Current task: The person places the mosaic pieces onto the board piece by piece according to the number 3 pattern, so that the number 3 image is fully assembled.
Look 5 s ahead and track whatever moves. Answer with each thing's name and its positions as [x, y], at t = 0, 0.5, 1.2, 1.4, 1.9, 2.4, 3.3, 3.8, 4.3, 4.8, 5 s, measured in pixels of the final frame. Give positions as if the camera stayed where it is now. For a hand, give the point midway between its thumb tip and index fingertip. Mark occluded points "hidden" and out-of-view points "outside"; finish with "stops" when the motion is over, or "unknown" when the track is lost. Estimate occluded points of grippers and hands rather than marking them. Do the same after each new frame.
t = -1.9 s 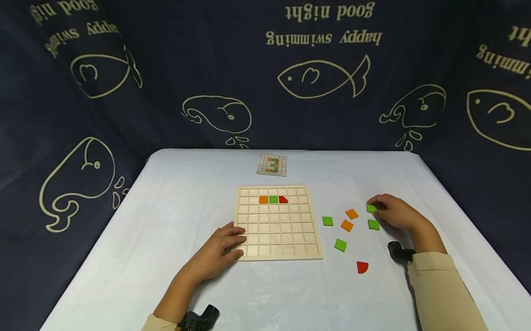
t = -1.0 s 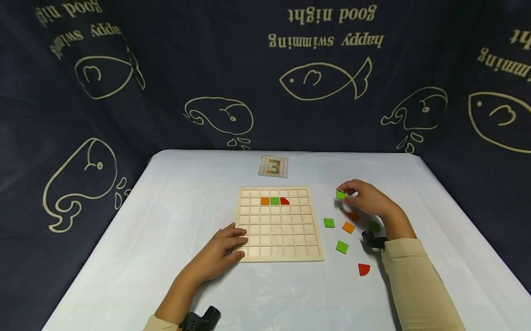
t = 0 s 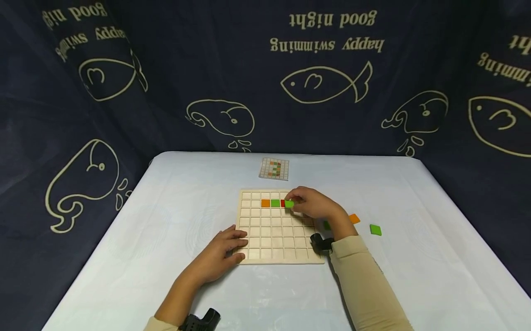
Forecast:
right hand: [290, 205] [285, 210] [285, 211] [286, 210] [291, 202] [318, 201] [353, 213] [356, 219] stops

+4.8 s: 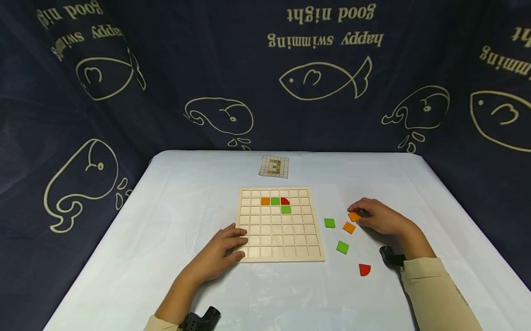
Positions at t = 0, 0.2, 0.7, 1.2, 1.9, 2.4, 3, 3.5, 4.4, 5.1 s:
orange square tile: [353, 216] [354, 216] [354, 216] [354, 215] [343, 208] [330, 206] [316, 206] [302, 208] [288, 216] [287, 219]
right hand: [355, 218] [355, 217] [355, 218] [355, 217] [345, 209] [331, 207] [316, 206] [302, 207] [287, 218] [286, 219]

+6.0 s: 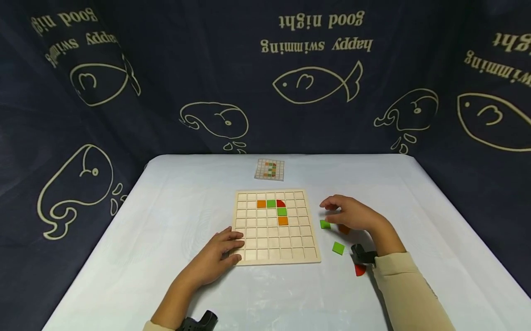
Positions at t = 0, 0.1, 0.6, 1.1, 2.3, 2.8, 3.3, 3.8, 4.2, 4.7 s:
green square tile: [325, 224] [325, 224] [325, 224] [325, 224] [325, 224] [325, 223] [325, 222] [321, 218] [312, 217] [300, 215]
right hand: [324, 214] [326, 216] [325, 223] [325, 224] [325, 225] [327, 225] [326, 224] [322, 220] [313, 218] [300, 217]

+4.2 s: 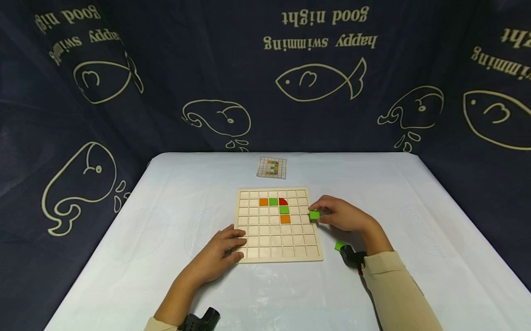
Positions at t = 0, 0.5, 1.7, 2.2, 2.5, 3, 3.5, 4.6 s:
green square tile: [314, 215] [302, 213] [277, 215] [274, 218] stops
right hand: [315, 216] [302, 215] [275, 216] [273, 221] [273, 221] [273, 222] [277, 212] [359, 211]

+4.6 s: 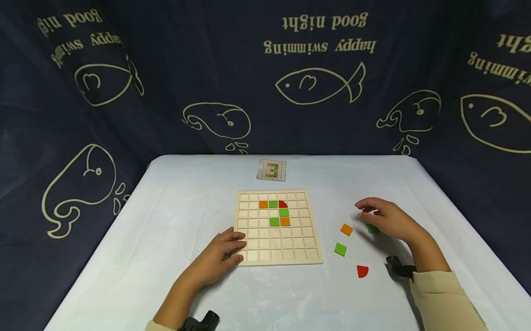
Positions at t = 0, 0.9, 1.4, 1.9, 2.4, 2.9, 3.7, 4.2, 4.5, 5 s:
green square tile: [373, 228] [373, 228] [373, 228] [374, 229] [374, 228] [374, 227] [363, 220] [328, 215] [318, 214] [304, 214]
right hand: [359, 213] [375, 228] [374, 230] [374, 230] [375, 231] [375, 230] [364, 222] [330, 216] [320, 215] [304, 216]

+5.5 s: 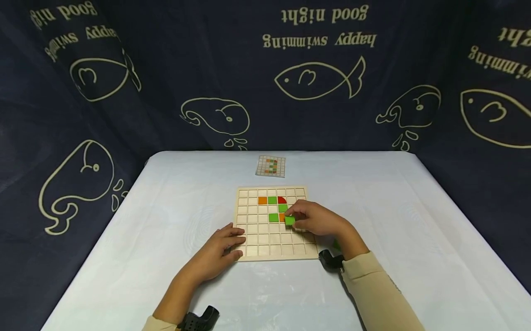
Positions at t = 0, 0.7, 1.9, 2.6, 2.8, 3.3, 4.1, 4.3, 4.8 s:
right hand: [290, 222] [285, 229] [285, 229] [285, 229] [285, 227] [293, 222] [334, 218] [341, 221] [345, 226]

